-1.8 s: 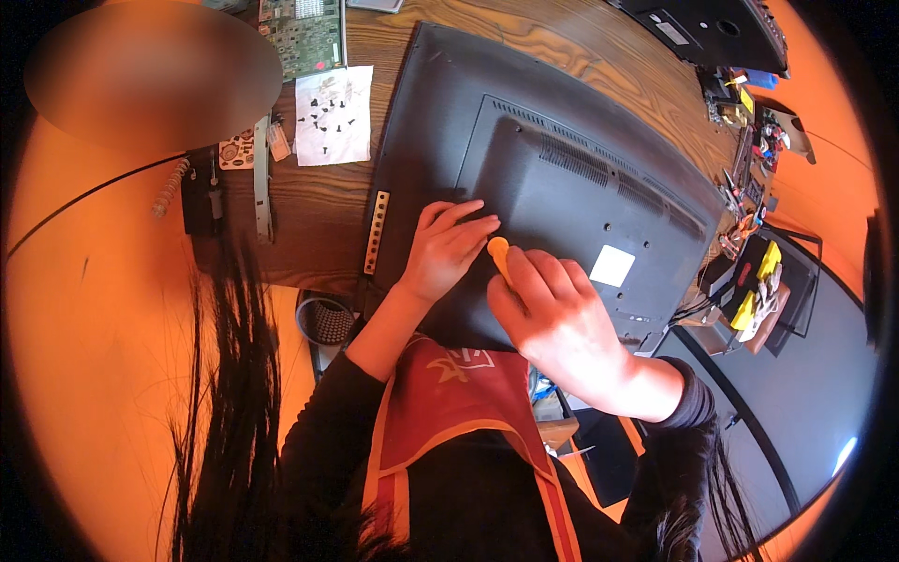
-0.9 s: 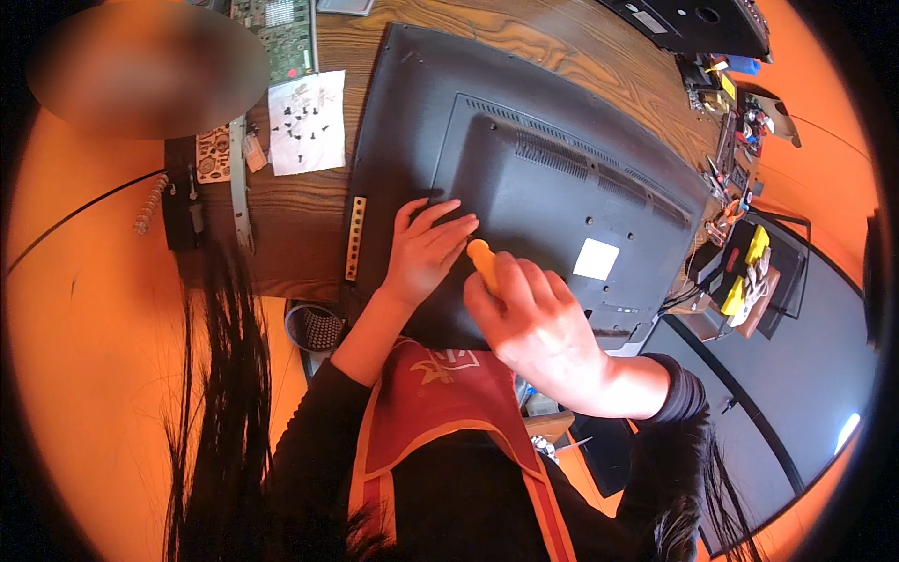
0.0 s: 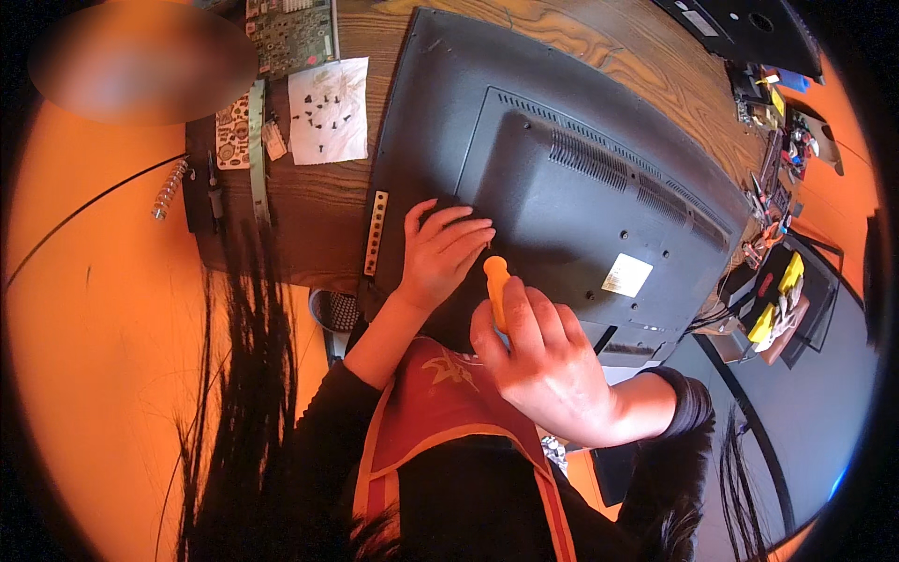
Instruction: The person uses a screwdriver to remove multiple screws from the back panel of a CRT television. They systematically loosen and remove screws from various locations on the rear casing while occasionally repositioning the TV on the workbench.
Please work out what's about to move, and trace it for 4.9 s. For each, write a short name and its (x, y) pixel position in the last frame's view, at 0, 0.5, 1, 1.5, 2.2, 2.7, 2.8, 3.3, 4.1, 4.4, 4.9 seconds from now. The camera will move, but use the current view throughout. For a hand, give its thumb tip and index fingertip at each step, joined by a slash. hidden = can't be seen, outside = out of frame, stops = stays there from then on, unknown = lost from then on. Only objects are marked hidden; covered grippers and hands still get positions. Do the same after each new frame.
orange-handled screwdriver: (496, 273) (493, 277) (497, 278) (508, 271) (500, 274) (499, 273) (500, 272) (507, 277) (513, 270) (513, 270) (526, 276)
left hand: (483, 241)/(489, 233) (490, 243)/(492, 236) (483, 237)/(478, 228) (483, 235)/(489, 224) (477, 237)/(478, 228) (488, 241)/(490, 229) (489, 240)/(490, 229) (493, 238)/(491, 223) (479, 234)/(476, 222) (475, 228)/(477, 213) (474, 219)/(476, 213)
right hand: (501, 332)/(493, 290) (509, 340)/(505, 299) (512, 342)/(498, 302) (520, 318)/(521, 283) (502, 321)/(519, 299) (491, 310)/(520, 279) (495, 312)/(525, 277) (522, 318)/(514, 290) (537, 308)/(520, 290) (524, 307)/(517, 280) (540, 295)/(525, 266)

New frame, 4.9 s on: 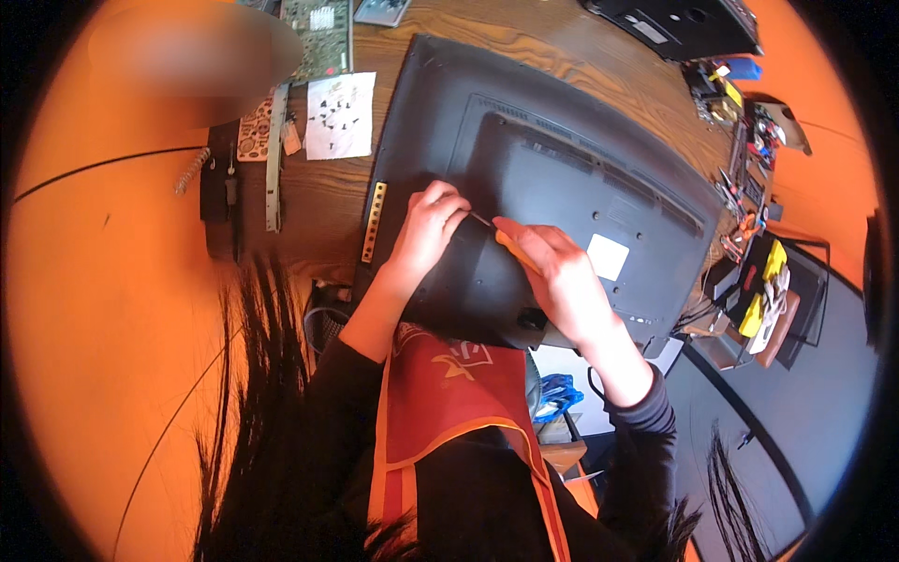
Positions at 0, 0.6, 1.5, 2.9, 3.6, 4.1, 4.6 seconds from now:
orange-handled screwdriver: (506, 239) (623, 339) (611, 336) (551, 254) (522, 225) (477, 221) (486, 219)
left hand: (462, 212)/(463, 206) (446, 204)/(448, 202) (451, 204)/(449, 196) (465, 205)/(466, 202) (471, 257)/(475, 236) (479, 240)/(474, 212) (496, 219)/(498, 194)
right hand: (521, 259)/(504, 226) (619, 351)/(634, 344) (613, 351)/(627, 345) (560, 263)/(578, 267) (529, 228)/(554, 236) (503, 244)/(484, 222) (512, 240)/(504, 214)

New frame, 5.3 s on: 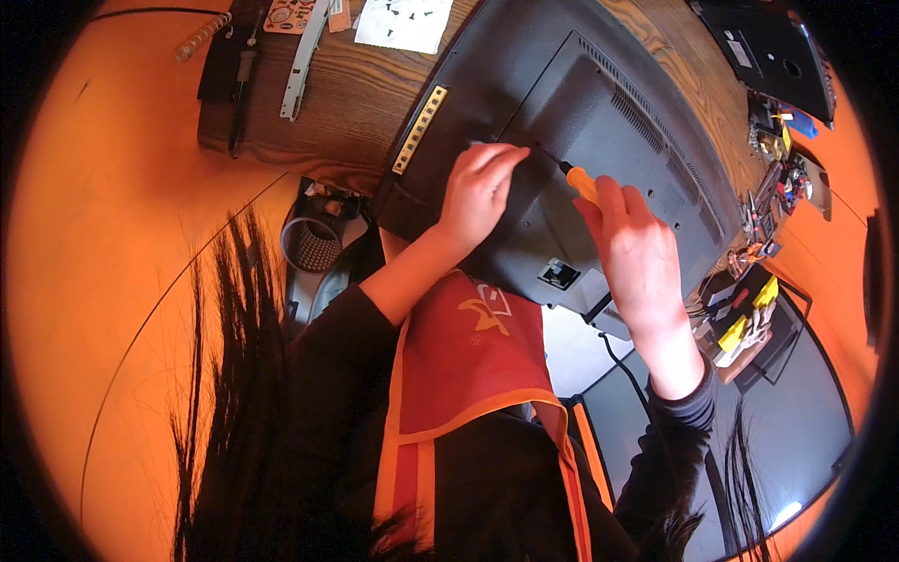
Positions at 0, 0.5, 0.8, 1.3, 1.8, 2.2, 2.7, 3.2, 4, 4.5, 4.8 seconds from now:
orange-handled screwdriver: (577, 178) (574, 173) (584, 169) (624, 166) (643, 210) (643, 227) (635, 243) (602, 218) (525, 257) (499, 254) (492, 256)
left hand: (514, 165)/(528, 149) (525, 150)/(530, 134) (527, 151)/(531, 135) (537, 146)/(533, 142) (525, 143)/(522, 139) (523, 141)/(523, 136) (392, 6)/(388, 5) (467, 189)/(483, 176) (493, 293)/(494, 260) (489, 289)/(494, 262) (462, 266)/(466, 245)
right hand: (591, 213)/(596, 188) (592, 205)/(586, 178) (611, 212)/(603, 173) (652, 197)/(654, 183) (664, 239)/(670, 228) (660, 256)/(668, 247) (651, 271)/(658, 260) (611, 245)/(630, 237) (533, 267)/(542, 265) (494, 268)/(509, 268) (505, 290)/(496, 285)

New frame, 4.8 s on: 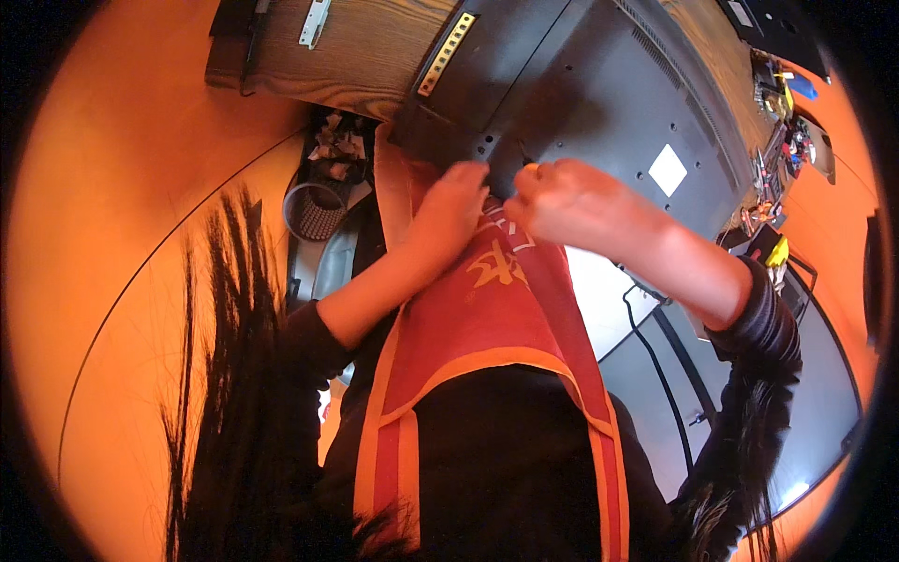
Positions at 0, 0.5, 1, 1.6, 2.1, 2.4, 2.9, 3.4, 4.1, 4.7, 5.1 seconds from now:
orange-handled screwdriver: (530, 170) (536, 159) (543, 148) (546, 147) (546, 144) (546, 142) (547, 139) (562, 142) (551, 144) (554, 145) (560, 150)
left hand: (490, 196)/(492, 175) (526, 156)/(531, 144) (319, 280)/(318, 270) (326, 281)/(324, 269) (328, 287)/(325, 274) (327, 289)/(325, 275) (497, 132)/(505, 110) (523, 137)/(524, 125) (529, 135)/(530, 118) (522, 133)/(525, 121) (521, 133)/(517, 123)
right hand: (544, 207)/(535, 200) (546, 185)/(545, 174) (557, 161)/(545, 130) (555, 151)/(553, 132) (558, 141)/(575, 138) (550, 149)/(563, 133) (563, 143)/(545, 129) (575, 147)/(564, 132) (561, 144)/(554, 118) (569, 147)/(562, 135) (570, 148)/(566, 133)

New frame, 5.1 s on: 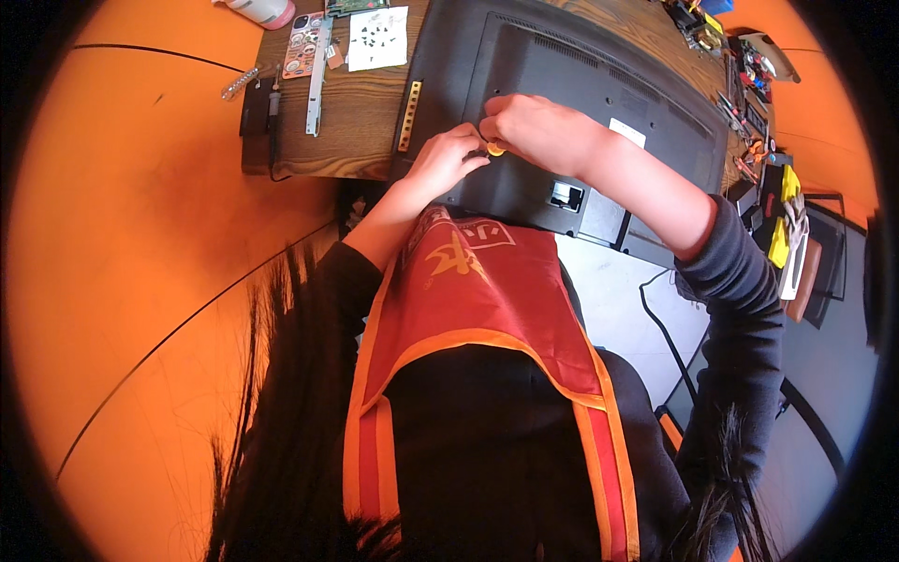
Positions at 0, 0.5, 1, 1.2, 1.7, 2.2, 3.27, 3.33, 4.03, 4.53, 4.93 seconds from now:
orange-handled screwdriver: (494, 148) (494, 136) (485, 150) (488, 141) (487, 144) (492, 143) (494, 144) (495, 141) (715, 162) (587, 326) (581, 320)
left hand: (486, 160)/(481, 153) (486, 161)/(484, 151) (481, 164)/(480, 148) (482, 163)/(484, 146) (467, 164)/(472, 153) (483, 160)/(480, 153) (479, 165)/(477, 160) (480, 165)/(478, 160) (477, 164)/(474, 165) (471, 168)/(470, 169) (461, 165)/(460, 168)
right hand: (500, 142)/(494, 133) (516, 142)/(504, 134) (496, 148)/(483, 140) (506, 148)/(495, 142) (493, 146)/(481, 141) (491, 146)/(491, 133) (512, 141)/(486, 138) (515, 141)/(489, 136) (734, 168)/(738, 149) (576, 335)/(572, 328) (572, 326)/(575, 323)

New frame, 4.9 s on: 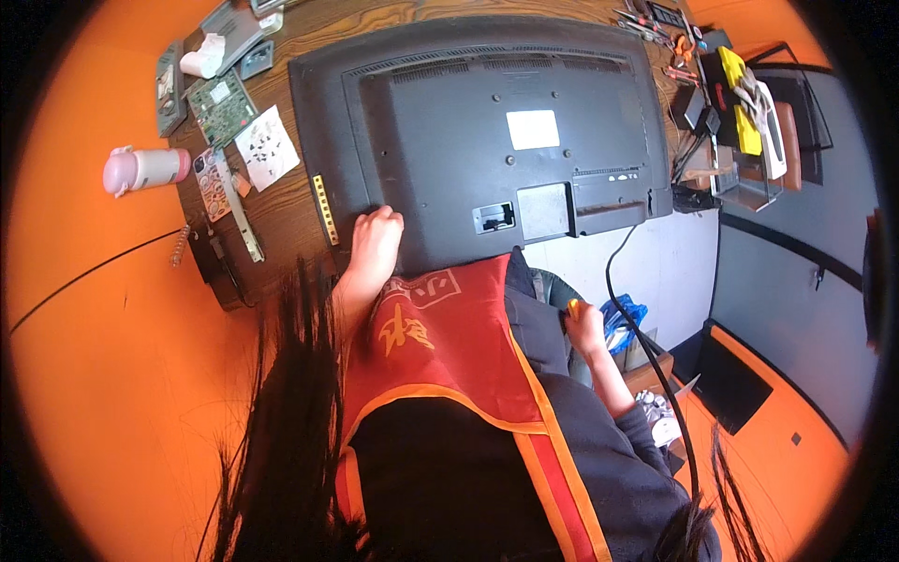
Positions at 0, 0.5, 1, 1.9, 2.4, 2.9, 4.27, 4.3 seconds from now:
orange-handled screwdriver: (573, 306) (579, 316) (557, 328) (579, 314) (578, 274) (570, 191) (462, 210) (454, 209)
left hand: (393, 229)/(393, 231) (390, 231)/(387, 229) (345, 238)/(343, 241) (354, 228)/(348, 230) (396, 223)/(393, 222) (403, 214)/(402, 216) (402, 243)/(403, 242) (403, 249)/(406, 250)
right hand: (567, 315)/(569, 310) (567, 324)/(567, 327) (550, 339)/(554, 339) (574, 322)/(571, 324) (578, 277)/(579, 276) (546, 190)/(558, 196) (472, 192)/(475, 194) (458, 193)/(461, 196)

